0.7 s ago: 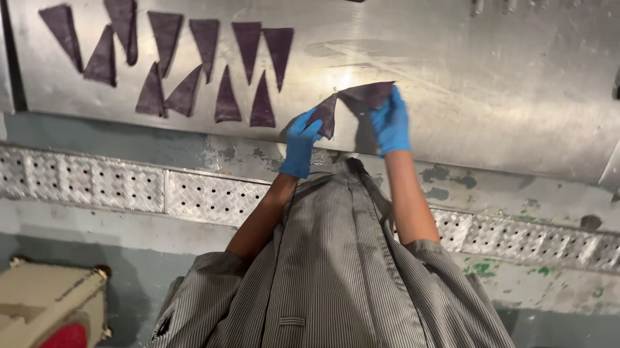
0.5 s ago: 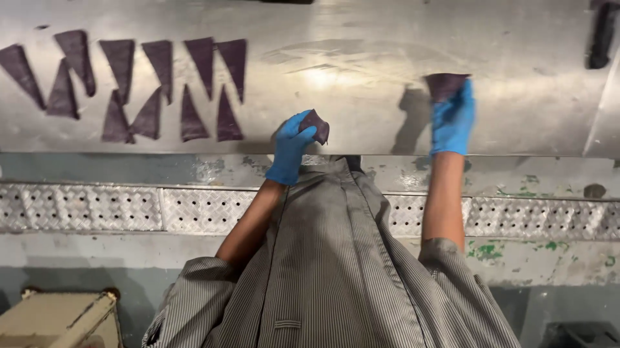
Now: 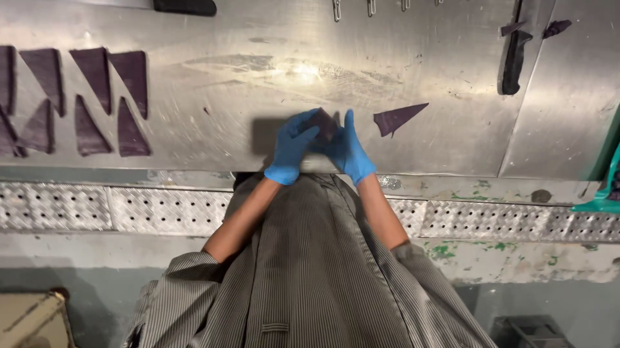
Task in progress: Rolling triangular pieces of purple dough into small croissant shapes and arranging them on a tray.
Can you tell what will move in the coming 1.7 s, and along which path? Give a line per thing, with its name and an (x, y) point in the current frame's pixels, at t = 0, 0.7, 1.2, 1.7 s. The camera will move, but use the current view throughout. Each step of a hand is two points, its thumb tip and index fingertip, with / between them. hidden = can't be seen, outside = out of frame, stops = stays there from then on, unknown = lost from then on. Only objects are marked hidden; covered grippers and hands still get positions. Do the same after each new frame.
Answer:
purple dough triangle: (324, 126) (319, 107) (320, 97) (319, 97)
left hand: (316, 130)/(318, 115) (329, 161)/(324, 130) (336, 159)/(326, 126) (323, 157)/(317, 125)
right hand: (347, 114)/(324, 124) (317, 98)/(308, 96) (317, 66)/(306, 69) (329, 62)/(328, 45)

